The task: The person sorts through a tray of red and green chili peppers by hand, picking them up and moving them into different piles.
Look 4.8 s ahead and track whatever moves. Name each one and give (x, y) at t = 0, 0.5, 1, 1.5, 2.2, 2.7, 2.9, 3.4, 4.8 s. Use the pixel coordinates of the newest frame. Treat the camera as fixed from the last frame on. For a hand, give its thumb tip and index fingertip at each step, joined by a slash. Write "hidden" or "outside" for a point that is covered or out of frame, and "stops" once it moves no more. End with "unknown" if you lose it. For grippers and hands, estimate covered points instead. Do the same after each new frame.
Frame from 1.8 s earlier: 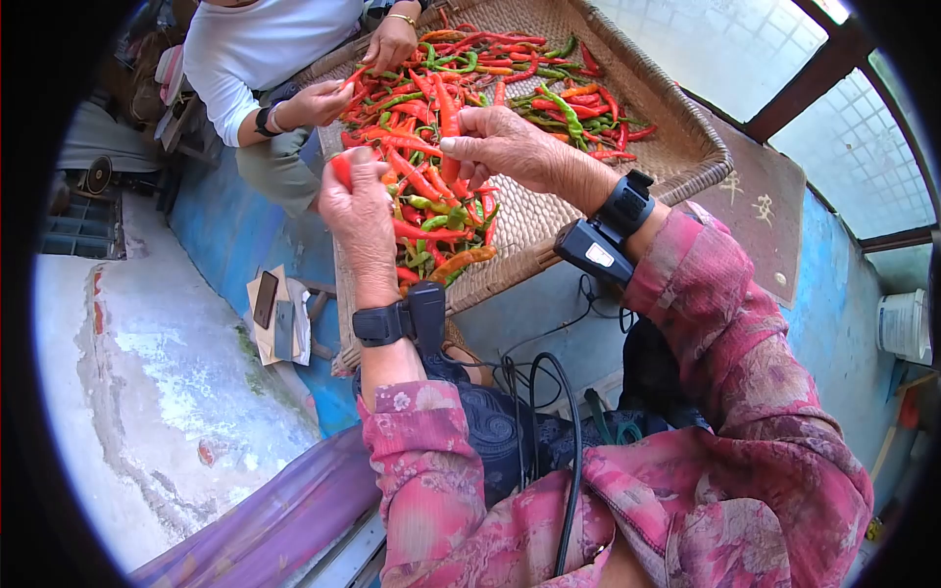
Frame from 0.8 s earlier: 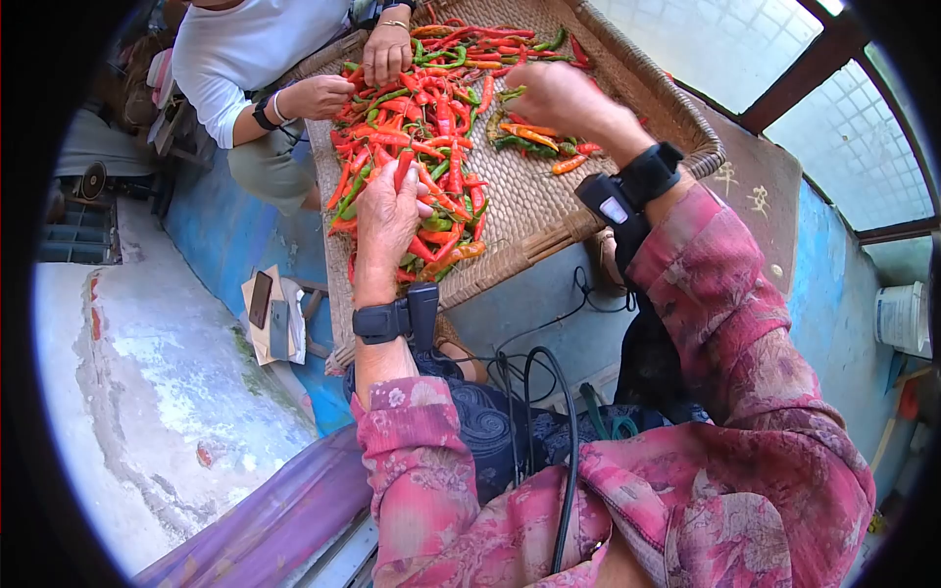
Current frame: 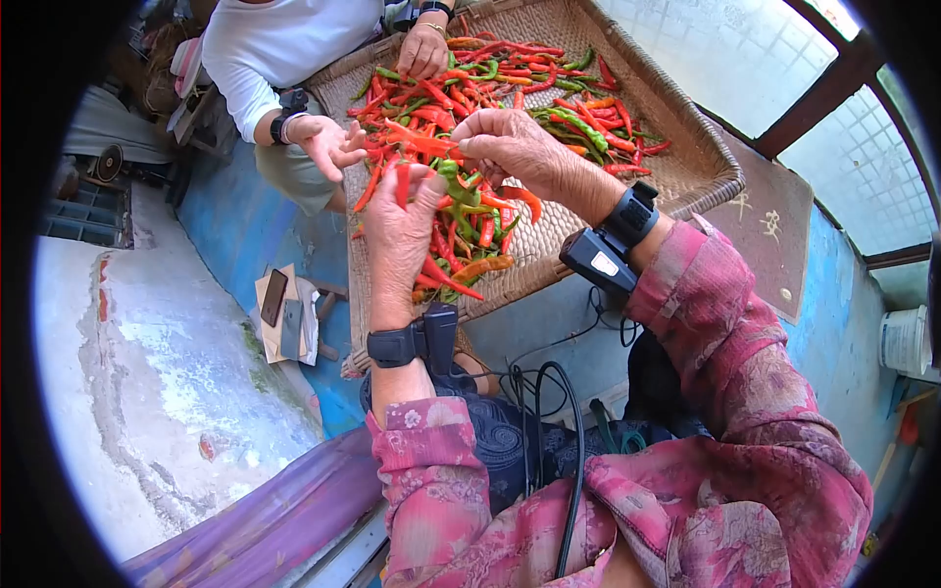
long red chili pepper: (404, 191) (396, 185) (422, 195) (409, 243) (422, 246) (434, 243) (436, 241) (432, 232) (477, 114)
tapered red chili pepper: (421, 143) (421, 150) (442, 98) hidden hidden hidden hidden hidden hidden
light green chili pepper: (457, 185) (409, 175) (434, 183) (374, 181) (413, 185) (418, 177) (422, 181) (563, 130) (563, 130)
left hand: (440, 176)/(428, 174) (424, 165)/(416, 162) (464, 184)/(457, 173) (400, 169)/(394, 165) (394, 162)/(408, 167) (408, 157)/(424, 156) (405, 157)/(425, 157) (381, 155)/(399, 161) (420, 156)/(430, 147)
right hand: (460, 148)/(453, 150) (445, 169)/(438, 161) (450, 136)/(443, 130) (575, 91)/(572, 76) (556, 101)/(562, 90) (458, 189)/(466, 174) (460, 205)/(461, 190) (488, 177)/(494, 166) (502, 128)/(506, 124)

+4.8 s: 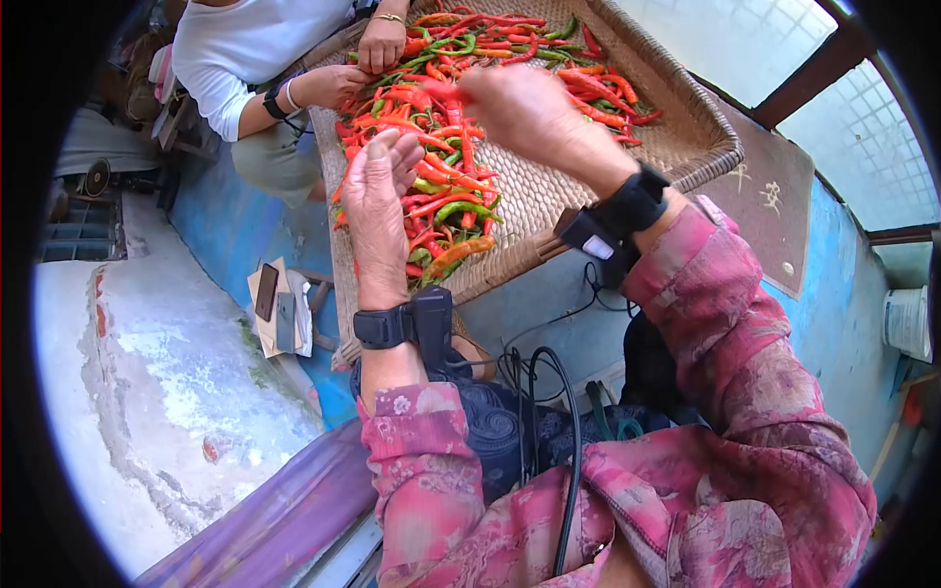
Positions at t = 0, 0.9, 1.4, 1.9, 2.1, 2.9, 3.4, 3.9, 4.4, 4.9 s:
slim orange-red chili pepper: hidden (400, 158) (368, 170) (528, 69) hidden hidden hidden hidden hidden hidden
yellow-green chili pepper: hidden hidden hidden (464, 179) (464, 179) hidden hidden (430, 149) (407, 140) (421, 83)
left hand: (385, 141)/(398, 131) (420, 159)/(409, 147) (365, 157)/(362, 145) (342, 159)/(331, 152) (362, 153)/(352, 144) (474, 170)/(490, 145) (468, 202)/(462, 198) (432, 157)/(434, 157) (421, 146)/(423, 149) (416, 136)/(414, 128)
right hand: (473, 104)/(478, 99) (490, 97)/(499, 88) (405, 193)/(397, 168) (560, 72)/(562, 59) (463, 156)/(455, 120) (566, 32)/(579, 27) (535, 54)/(530, 51) (438, 104)/(468, 120) (525, 48)/(542, 45) (448, 126)/(465, 121)

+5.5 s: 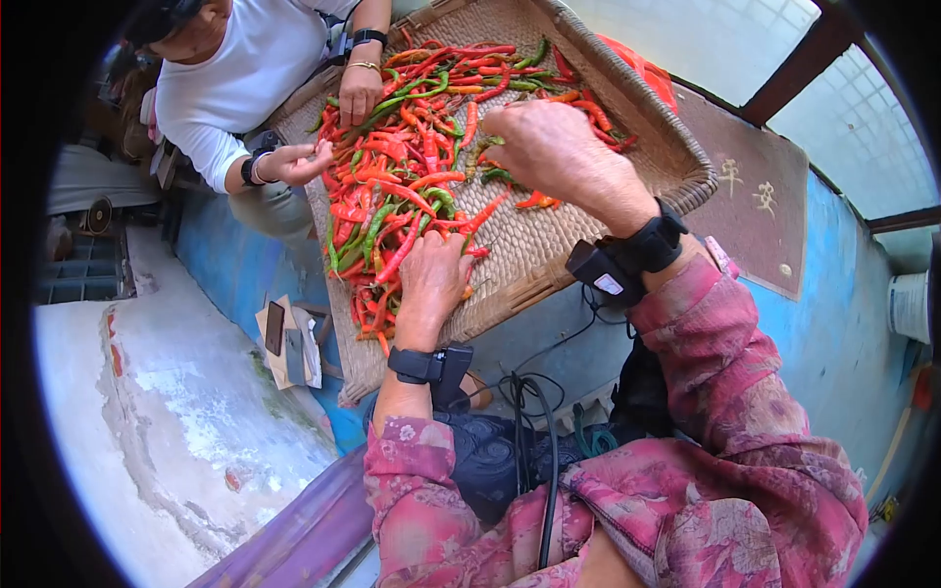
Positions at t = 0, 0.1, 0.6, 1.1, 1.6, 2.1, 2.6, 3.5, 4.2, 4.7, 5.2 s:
yellow-green chili pepper: (458, 151) (471, 149) (532, 143) (532, 143) (532, 143) (532, 143) (532, 143) hidden hidden hidden hidden
curved green chili pepper: hidden hidden (372, 237) (360, 241) (361, 243) (386, 245) (382, 236) (401, 244) (405, 243) (445, 164) (540, 146)
plump orange-red chili pepper: hidden hidden (390, 200) (373, 211) (379, 209) (405, 217) (408, 184) hidden hidden hidden hidden
bright red chili pepper: hidden hidden (369, 216) (342, 220) (351, 218) (381, 212) (364, 216) (395, 208) hidden hidden hidden
left hand: (468, 262)/(454, 249) (463, 254)/(448, 247) (364, 227)/(367, 218) (340, 230)/(350, 209) (341, 226)/(350, 203) (379, 222)/(388, 198) (361, 223)/(370, 204) (386, 219)/(396, 215) (383, 219)/(393, 217) (357, 222)/(368, 206) (358, 219)/(358, 199)
right hand: (495, 149)/(509, 136) (491, 155)/(505, 141) (436, 215)/(429, 191) (428, 242)/(431, 230) (408, 257)/(395, 220) (400, 188)/(399, 201) (428, 130)/(423, 139) (483, 87)/(485, 78) (493, 114)/(498, 91) (481, 176)/(479, 173) (411, 282)/(429, 258)

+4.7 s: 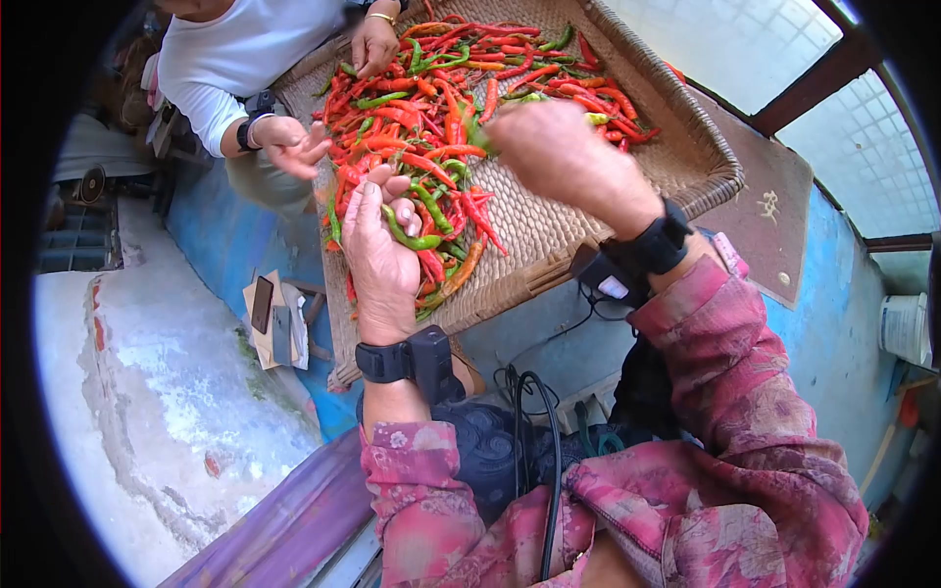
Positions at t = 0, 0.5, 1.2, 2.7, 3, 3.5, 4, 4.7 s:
curved green chili pepper: (475, 129) (577, 122) hidden hidden hidden hidden hidden hidden
slender green chili pepper: (406, 237) (414, 219) hidden hidden hidden hidden hidden hidden
green chili pepper: hidden hidden hidden (474, 128) (591, 113) hidden hidden hidden
green-brown chili pepper: hidden hidden hidden hidden hidden hidden (422, 179) (456, 114)
left hand: (369, 185)/(383, 169) (371, 182)/(372, 161) (502, 234)/(484, 192) (395, 176)/(403, 182) (345, 192)/(359, 194) (441, 195)/(417, 187) (432, 181)/(421, 171) (410, 178)/(418, 184)
right hand: (509, 148)/(506, 145) (425, 255)/(445, 230) (549, 113)/(552, 90) (511, 132)/(513, 123) (483, 164)/(463, 118) (511, 83)/(531, 78) (529, 95)/(543, 92) (485, 117)/(505, 103)

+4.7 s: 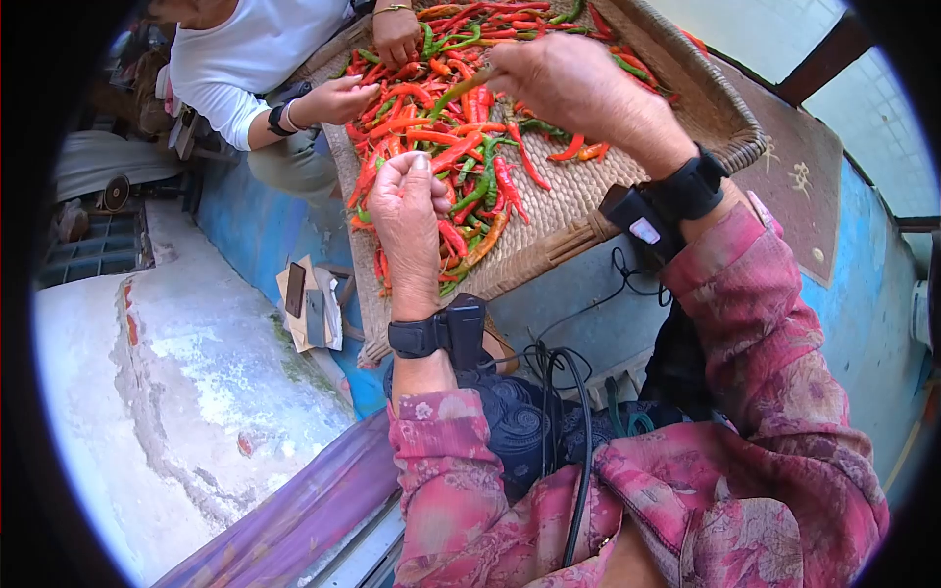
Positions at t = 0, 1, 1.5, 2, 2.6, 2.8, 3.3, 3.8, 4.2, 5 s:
olive-colored chili pepper: hidden hidden hidden hidden (406, 156) (421, 172) (432, 138) (458, 107) (443, 132) (422, 142)
red chili pepper: hidden hidden (435, 171) (426, 170) (437, 251) (433, 226) (433, 208) (458, 212) (450, 211) hidden
thin green chili pepper: hidden hidden (377, 170) (394, 197) (373, 172) (377, 167) (378, 167) (390, 168) (392, 158) (401, 152)
left hand: (421, 153)/(431, 159) (521, 209)/(510, 183) (422, 184)/(417, 180) (407, 191)/(401, 190) (425, 156)/(428, 162) (405, 152)/(421, 157) (395, 148)/(430, 153) (444, 153)/(471, 165) (411, 153)/(453, 141) (409, 151)/(439, 126)
right hand: (490, 88)/(510, 73) (546, 127)/(543, 120) (535, 176)/(531, 168) (469, 130)/(464, 106) (428, 180)/(437, 170) (447, 190)/(463, 182) (460, 154)/(479, 146) (486, 116)/(502, 114) (428, 161)/(452, 169) (430, 163)/(447, 153)

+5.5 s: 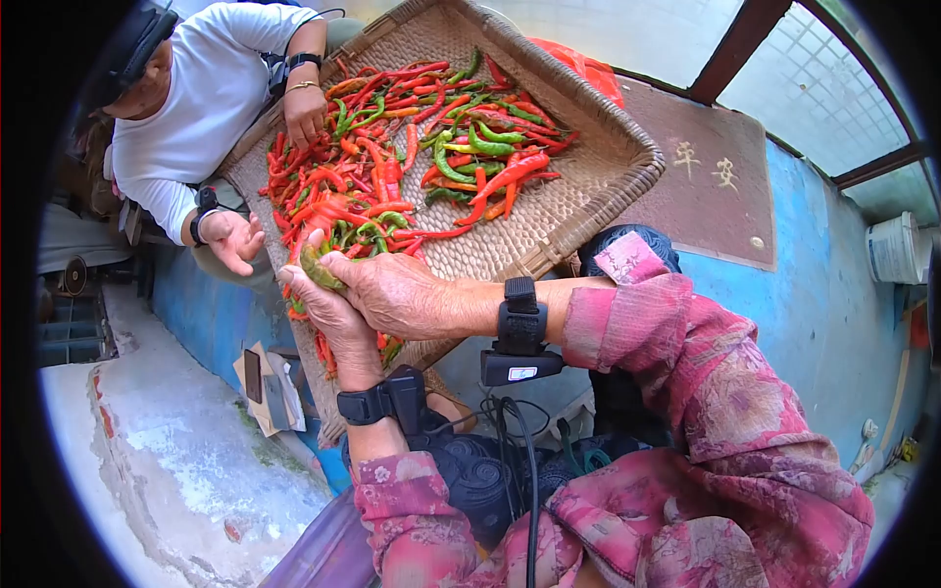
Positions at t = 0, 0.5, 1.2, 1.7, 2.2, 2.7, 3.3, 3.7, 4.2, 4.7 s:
olive-colored chili pepper: (319, 269) (392, 117) hidden hidden hidden hidden hidden hidden hidden hidden
thin green chili pepper: (356, 282) (399, 307) (341, 306) (371, 109) hidden hidden hidden hidden hidden hidden
wide orange-red chili pepper: hidden hidden hidden hidden hidden (307, 293) (302, 261) (351, 140) hidden hidden
red chili pepper with stem: hidden hidden hidden hidden hidden hidden hidden hidden (353, 244) (335, 204)
left hand: (276, 274)/(318, 234) (331, 239)/(368, 229) (273, 269)/(289, 253) (259, 277)/(267, 268) (332, 249)/(326, 242) (243, 300)/(243, 286) (246, 284)/(259, 264) (327, 245)/(333, 241) (366, 261)/(348, 252) (357, 258)/(343, 252)
right hand: (343, 292)/(341, 275) (384, 135)/(374, 148) (361, 314)/(372, 302) (404, 140)/(412, 140) (411, 149)/(420, 139) (352, 268)/(338, 246) (318, 303)/(324, 296) (353, 134)/(351, 152) (358, 126)/(358, 140) (327, 230)/(352, 233)

